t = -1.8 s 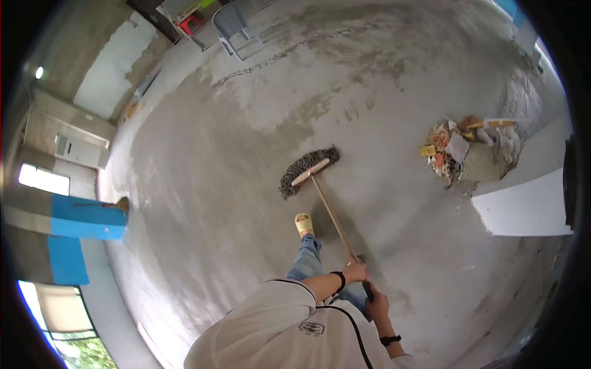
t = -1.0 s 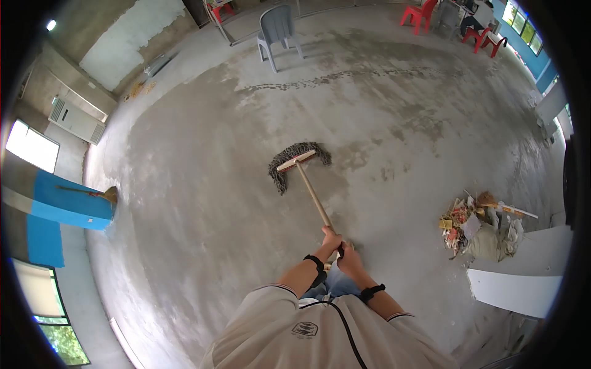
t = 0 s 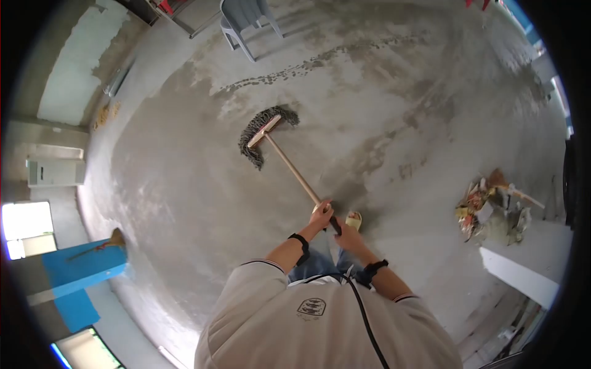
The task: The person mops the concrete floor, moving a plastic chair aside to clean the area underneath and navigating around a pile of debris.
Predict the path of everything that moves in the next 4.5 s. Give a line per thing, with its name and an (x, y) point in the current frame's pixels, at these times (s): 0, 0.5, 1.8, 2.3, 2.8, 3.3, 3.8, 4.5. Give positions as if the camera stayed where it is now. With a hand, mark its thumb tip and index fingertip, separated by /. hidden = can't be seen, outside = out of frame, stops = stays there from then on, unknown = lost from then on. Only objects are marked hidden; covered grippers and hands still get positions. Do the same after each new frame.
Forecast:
string mop with wooden handle: (290, 164) (296, 180) (306, 185) (254, 137) (288, 162) (284, 150) (208, 79) (216, 96)
left hand: (330, 208)/(327, 195) (340, 217)/(336, 202) (350, 235)/(347, 228) (298, 188)/(299, 174) (322, 185)/(316, 186) (316, 183)/(311, 187) (233, 94)/(230, 90) (254, 122)/(257, 127)
right hand: (336, 235)/(336, 218) (344, 246)/(346, 229) (356, 268)/(360, 253) (301, 186)/(303, 174) (345, 228)/(346, 211) (332, 219)/(333, 202) (228, 103)/(232, 94) (249, 129)/(250, 119)

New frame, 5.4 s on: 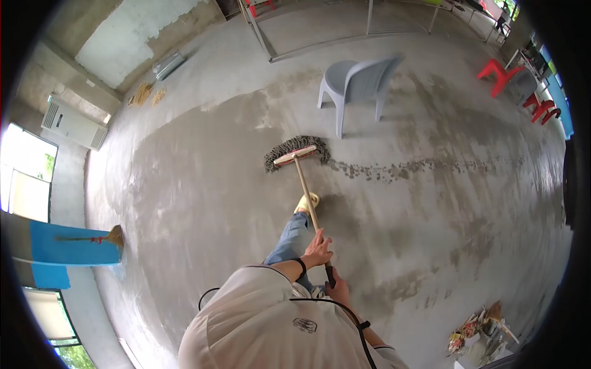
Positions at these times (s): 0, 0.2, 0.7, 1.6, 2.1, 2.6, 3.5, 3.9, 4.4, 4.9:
string mop with wooden handle: (307, 196) (290, 147) (275, 115) (284, 118) (254, 69) (265, 79) (356, 210) (395, 221) (405, 260) (422, 314)
left hand: (330, 252)/(330, 238) (315, 194)/(303, 186) (308, 155)/(294, 152) (316, 171)/(312, 172) (271, 92)/(264, 96) (290, 107)/(278, 113) (372, 287)/(350, 279) (405, 286)/(395, 285) (417, 311)/(412, 314) (419, 352)/(419, 354)
right hand: (327, 285)/(335, 267) (313, 220)/(318, 205) (299, 163)/(303, 149) (307, 171)/(313, 160) (262, 93)/(269, 86) (282, 111)/(288, 103) (365, 315)/(374, 309) (421, 320)/(426, 315) (430, 350)/(432, 345) outside

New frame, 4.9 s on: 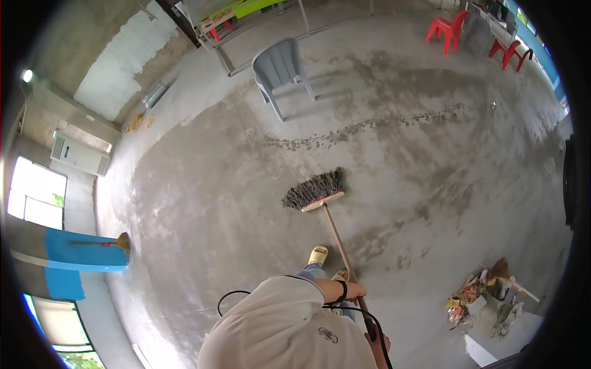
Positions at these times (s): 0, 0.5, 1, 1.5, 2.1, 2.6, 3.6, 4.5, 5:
string mop with wooden handle: (339, 242) (324, 199) (277, 130) (294, 149) (377, 255) (377, 238) (354, 207) (390, 316) (377, 325)
left hand: (359, 298)/(359, 300) (341, 250)/(333, 243) (309, 153)/(310, 152) (335, 177)/(331, 175) (413, 309)/(407, 308) (411, 295)/(406, 294) (358, 244)/(354, 238) unknown
right hand: (366, 334)/(375, 326) (345, 273)/(351, 269) (304, 163)/(310, 163) (343, 200)/(346, 197) (421, 335)/(425, 326) (421, 316)/(427, 307) (373, 270)/(375, 267) outside outside

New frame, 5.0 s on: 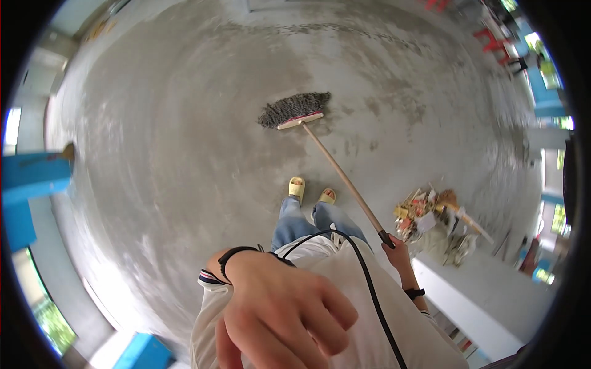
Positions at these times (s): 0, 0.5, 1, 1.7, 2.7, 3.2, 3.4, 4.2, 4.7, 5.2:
string mop with wooden handle: (331, 161) (332, 173) (360, 223) (335, 165) (378, 256) (383, 284) (380, 274) (373, 220) (389, 272) (397, 321)
left hand: outside (353, 199)/(349, 185) (374, 252)/(367, 254) (348, 212)/(334, 197) (383, 274)/(374, 266) (385, 306)/(377, 301) (379, 300)/(369, 294) (376, 248)/(366, 233) (389, 282)/(379, 271) (401, 335)/(395, 332)
right hand: (384, 246)/(387, 237) (384, 242)/(385, 239) (392, 302)/(395, 291) (357, 246)/(361, 232) (391, 307)/(394, 296) (391, 333)/(396, 325) (386, 328)/(390, 320) (387, 281)/(391, 268) (398, 311)/(400, 301) (405, 351)/(407, 345)

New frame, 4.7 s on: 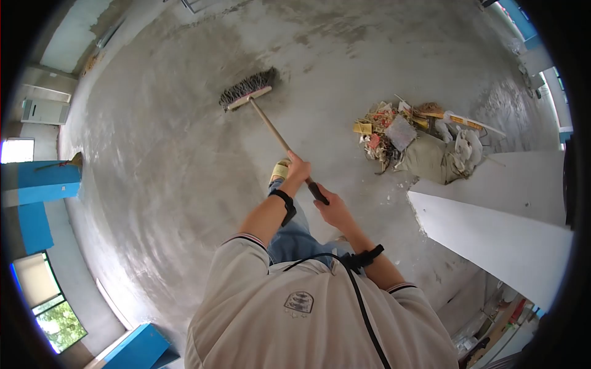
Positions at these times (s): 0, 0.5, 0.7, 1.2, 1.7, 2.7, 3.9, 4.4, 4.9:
string mop with wooden handle: (274, 130) (355, 249) (359, 253) (330, 215) (241, 151) (318, 264) (328, 322) (319, 293) (303, 276)
left hand: (306, 167)/(287, 152) (383, 286)/(373, 283) (384, 291)/(371, 290) (358, 246)/(353, 246) (284, 196)/(287, 191) (360, 291)/(356, 291) (358, 339)/(356, 337) (338, 313)/(338, 305) (328, 293)/(323, 284)
right hand: (318, 202)/(320, 184) (394, 319)/(396, 305) (391, 323)/(395, 310) (370, 283)/(371, 270) (278, 217)/(284, 204) (358, 320)/(360, 302) (353, 364)/(359, 356) (335, 337)/(341, 328) (324, 323)/(329, 310)

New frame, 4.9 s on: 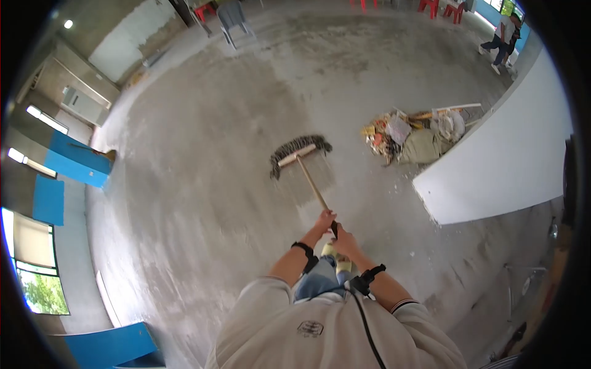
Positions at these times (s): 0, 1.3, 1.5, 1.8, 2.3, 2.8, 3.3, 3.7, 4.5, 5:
string mop with wooden handle: (312, 184) (386, 341) (382, 339) (376, 321) (348, 263) (331, 258) (355, 326) outside (360, 359) (338, 350)
left hand: (336, 214)/(332, 210) outside outside (387, 356)/(379, 357) (358, 300)/(355, 295) (353, 296)/(353, 292) (378, 346)/(377, 345) outside outside outside/(358, 368)
right hand: (333, 238)/(337, 224) outside outside outside (357, 332)/(364, 319) (355, 328)/(360, 312) outside/(383, 362) outside outside outside

